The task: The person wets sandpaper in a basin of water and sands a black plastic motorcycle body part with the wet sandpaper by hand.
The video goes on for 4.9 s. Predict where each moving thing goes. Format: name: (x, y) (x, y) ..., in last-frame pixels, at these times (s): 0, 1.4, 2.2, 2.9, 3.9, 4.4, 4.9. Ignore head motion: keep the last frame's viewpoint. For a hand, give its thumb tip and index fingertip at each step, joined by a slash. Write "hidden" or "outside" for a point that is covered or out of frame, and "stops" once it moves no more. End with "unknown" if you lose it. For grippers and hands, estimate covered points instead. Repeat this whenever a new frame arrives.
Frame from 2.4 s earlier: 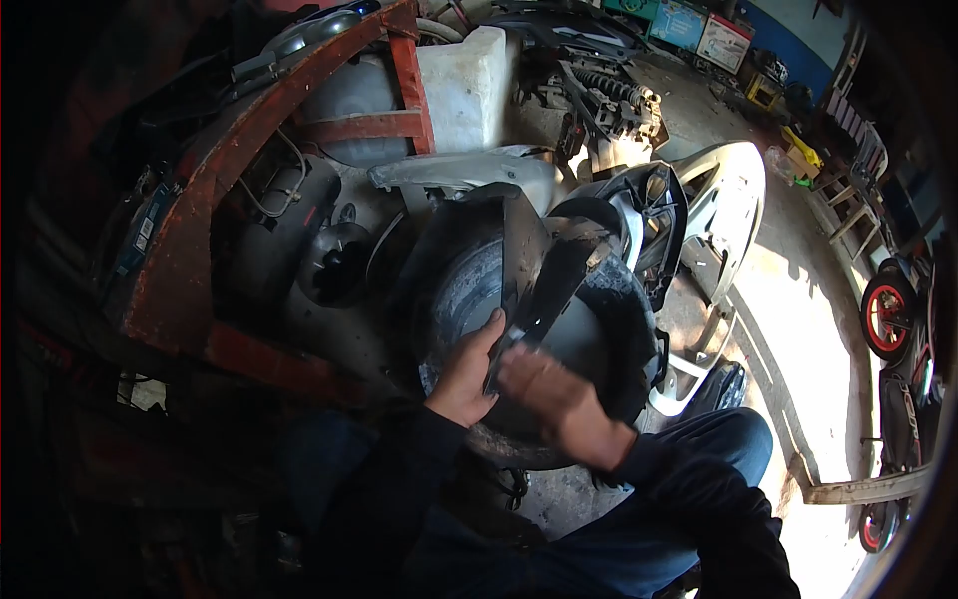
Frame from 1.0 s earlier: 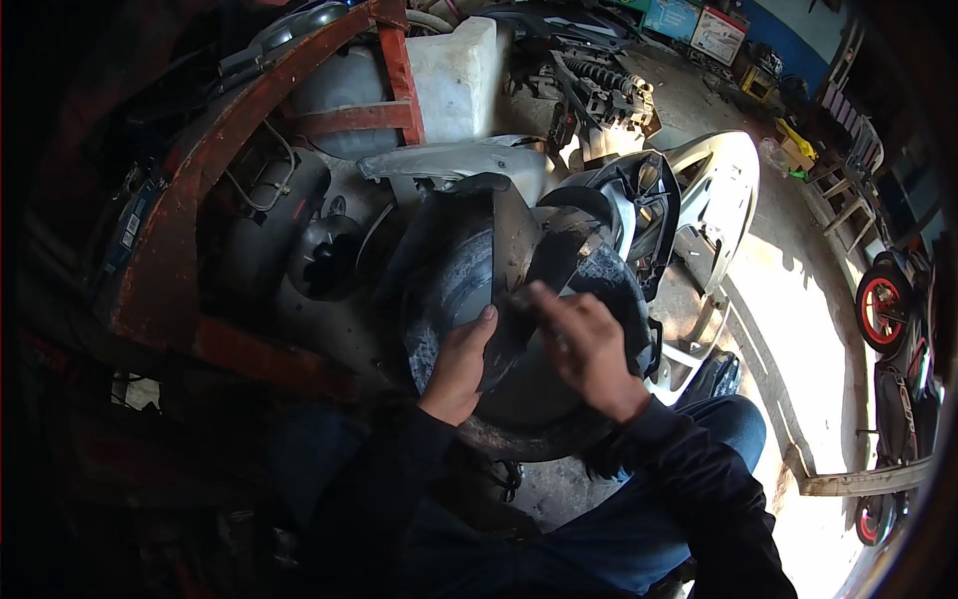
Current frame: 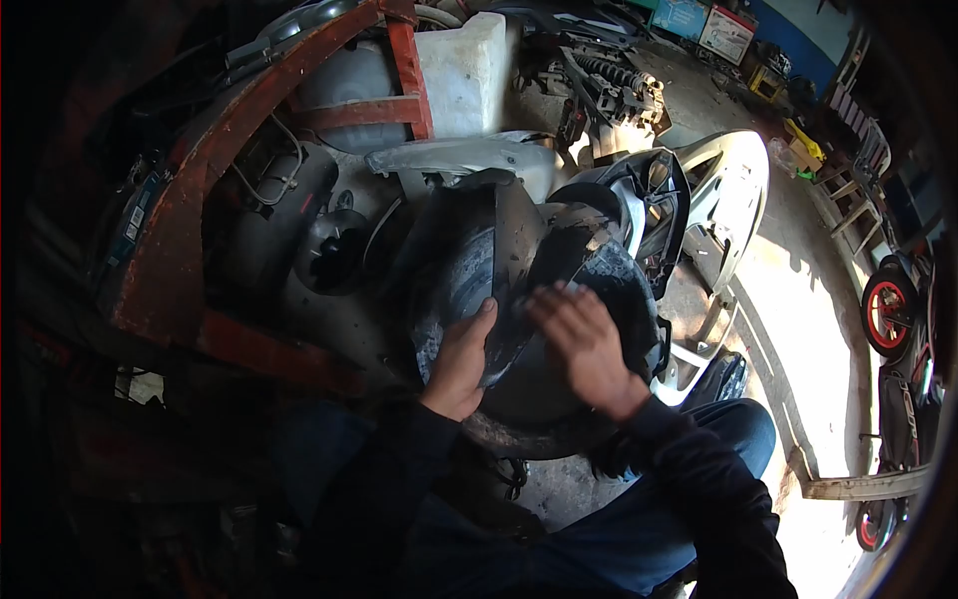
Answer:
black plastic motorcycle body part: (512, 273) (521, 274) (543, 281) (548, 285) (546, 290) (543, 286) (541, 282)
small piece of sandpaper: (530, 304) (506, 350) (562, 302) (523, 357) (547, 327) (573, 303) (593, 290)
left hand: (493, 297)/(516, 302) (503, 281)/(520, 320) (514, 332)/(496, 358) (511, 312)/(495, 349) (513, 326)/(501, 366) (498, 323)/(487, 365) (495, 312)/(479, 358)
right hand: (553, 337)/(530, 305) (529, 394)/(503, 368) (577, 344)/(558, 304) (542, 394)/(519, 374) (559, 373)/(540, 347) (581, 348)/(564, 315) (595, 325)/(586, 290)

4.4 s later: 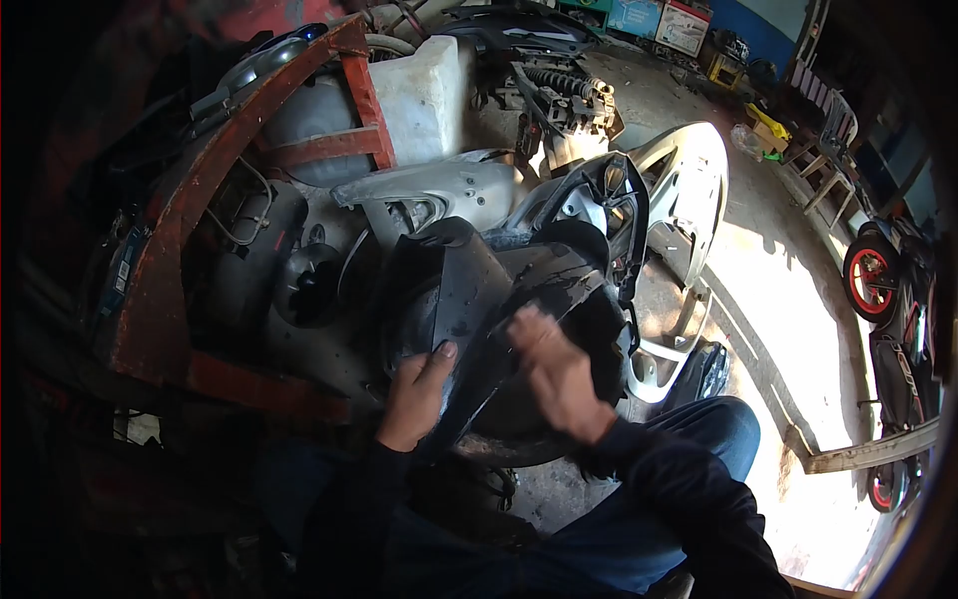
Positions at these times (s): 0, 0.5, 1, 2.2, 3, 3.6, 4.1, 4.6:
small piece of sandpaper: (522, 316) (543, 302) (528, 308) (507, 342) (542, 293) (538, 298) (545, 283) (532, 286)
left hand: (451, 342)/(447, 382) (448, 333)/(439, 377) (451, 321)/(456, 362) (458, 316)/(467, 360) (450, 333)/(454, 370) (450, 330)/(447, 370) (455, 338)/(444, 385) (448, 346)/(443, 389)
right hand: (535, 358)/(515, 329) (548, 335)/(537, 303) (545, 344)/(529, 308) (505, 434)/(477, 406) (556, 331)/(542, 296) (548, 322)/(540, 299) (552, 309)/(544, 281) (542, 313)/(529, 289)

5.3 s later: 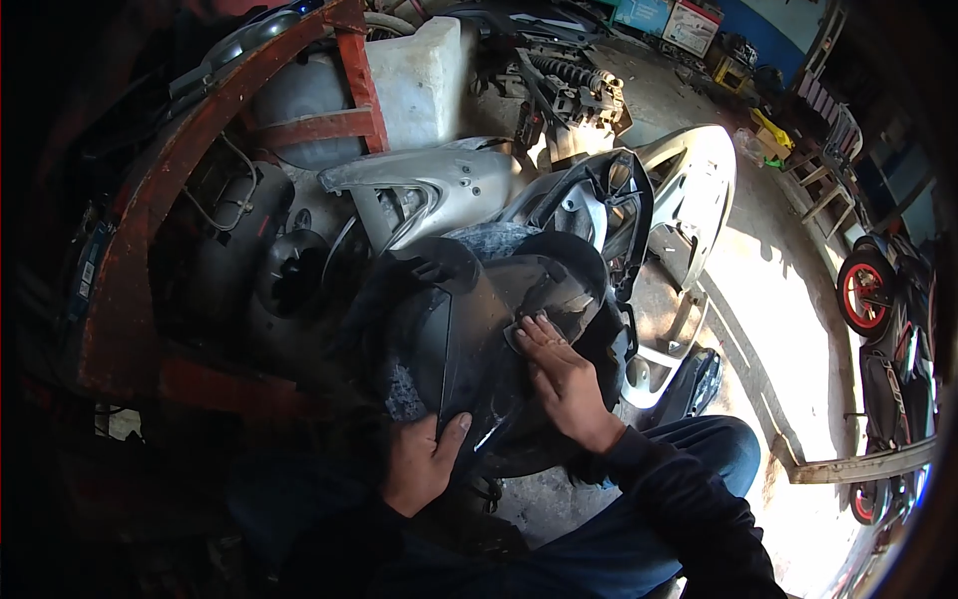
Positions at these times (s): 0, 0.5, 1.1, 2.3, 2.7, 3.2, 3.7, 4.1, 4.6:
black plastic motorcycle body part: (486, 338) (490, 302) (489, 318) (496, 309) (490, 305) stops
small piece of sandpaper: (522, 332) (515, 333) (525, 310) (555, 299) (532, 325) (515, 340) (531, 328) (563, 297) (540, 318)
left hand: (472, 415)/(458, 435) (459, 359)/(451, 388) (456, 371)/(445, 405) (449, 361)/(439, 400) (448, 353)/(436, 395) (450, 358)/(436, 398) (448, 349)/(436, 395) stops
right hand: (541, 369)/(524, 333) (537, 375)/(514, 342) (540, 340)/(524, 314) (561, 327)/(547, 300) (558, 355)/(533, 329) (538, 376)/(513, 357) (544, 366)/(526, 337) (566, 320)/(564, 289) (546, 356)/(532, 329)

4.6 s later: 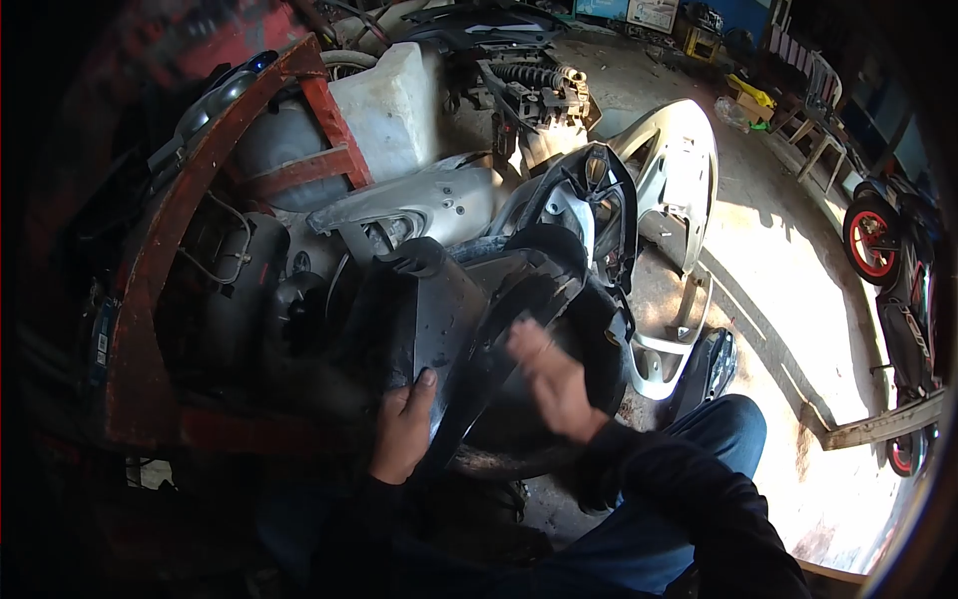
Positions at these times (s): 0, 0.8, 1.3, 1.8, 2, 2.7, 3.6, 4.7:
small piece of sandpaper: (519, 331) (498, 361) (514, 333) (525, 312) (547, 287) (542, 285) (519, 305) (549, 281)
left hand: (426, 370)/(426, 415) (420, 362)/(423, 405) (409, 357)/(421, 386) (410, 358)/(417, 396) (407, 360)/(415, 398) (403, 358)/(415, 396) (403, 359)/(406, 403) (401, 358)/(401, 403)
right hand: (531, 367)/(513, 343) (522, 398)/(493, 372) (532, 362)/(517, 331) (535, 344)/(523, 317) (553, 311)/(548, 289) (552, 307)/(543, 283) (527, 335)/(520, 310) (556, 308)/(547, 282)

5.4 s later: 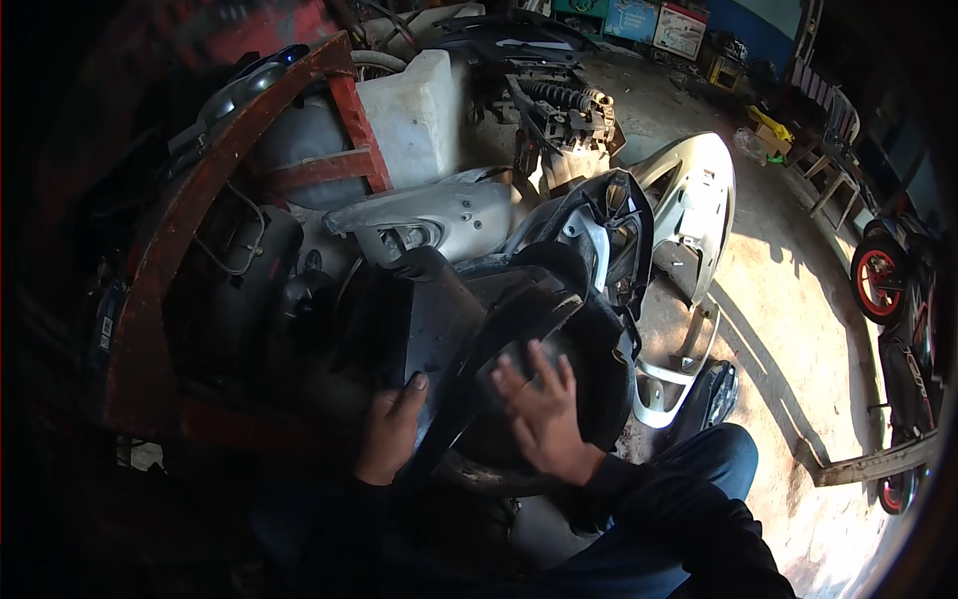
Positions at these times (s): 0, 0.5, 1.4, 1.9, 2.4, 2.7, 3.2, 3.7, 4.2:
black plastic motorcycle body part: (467, 332) (470, 334) (462, 335) (463, 356) (495, 344) (492, 343) (488, 341) (479, 345) (482, 336)
small piece of sandpaper: (500, 370) (562, 304) (513, 331) (536, 326) (565, 303) (561, 308) (534, 324) (528, 323) (524, 325)
left hand: (418, 373)/(411, 420) (424, 374)/(416, 418) (420, 380)/(411, 427) (435, 389)/(421, 435) (462, 411)/(453, 434) (457, 405)/(448, 432) (449, 400)/(443, 433) (439, 400)/(427, 436) (443, 391)/(432, 429)
right hand: (515, 406)/(497, 376) (563, 330)/(560, 304) (536, 350)/(517, 332) (544, 341)/(532, 325) (571, 322)/(563, 302) (572, 326)/(561, 305) (548, 355)/(531, 335) (551, 342)/(536, 321) (542, 357)/(524, 336)

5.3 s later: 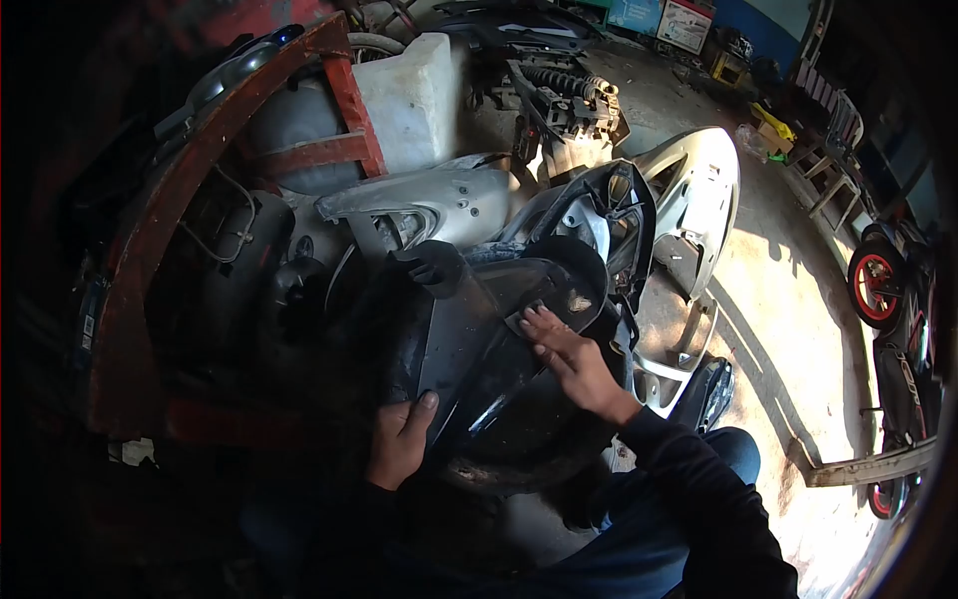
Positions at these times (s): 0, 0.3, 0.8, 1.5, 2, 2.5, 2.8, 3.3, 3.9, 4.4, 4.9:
small piece of sandpaper: (524, 319) (546, 312) (523, 325) (574, 296) (556, 300) (532, 319) (564, 297) (518, 345) (570, 294) (544, 317) (523, 349)
right hand: (543, 342)/(529, 319) (550, 341)/(542, 322) (539, 348)/(529, 330) (575, 315)/(569, 300) (562, 316)/(556, 299) (537, 350)/(528, 330) (568, 314)/(562, 297) (532, 377)/(520, 365) (578, 308)/(569, 295) (551, 347)/(540, 330) (536, 381)/(525, 358)

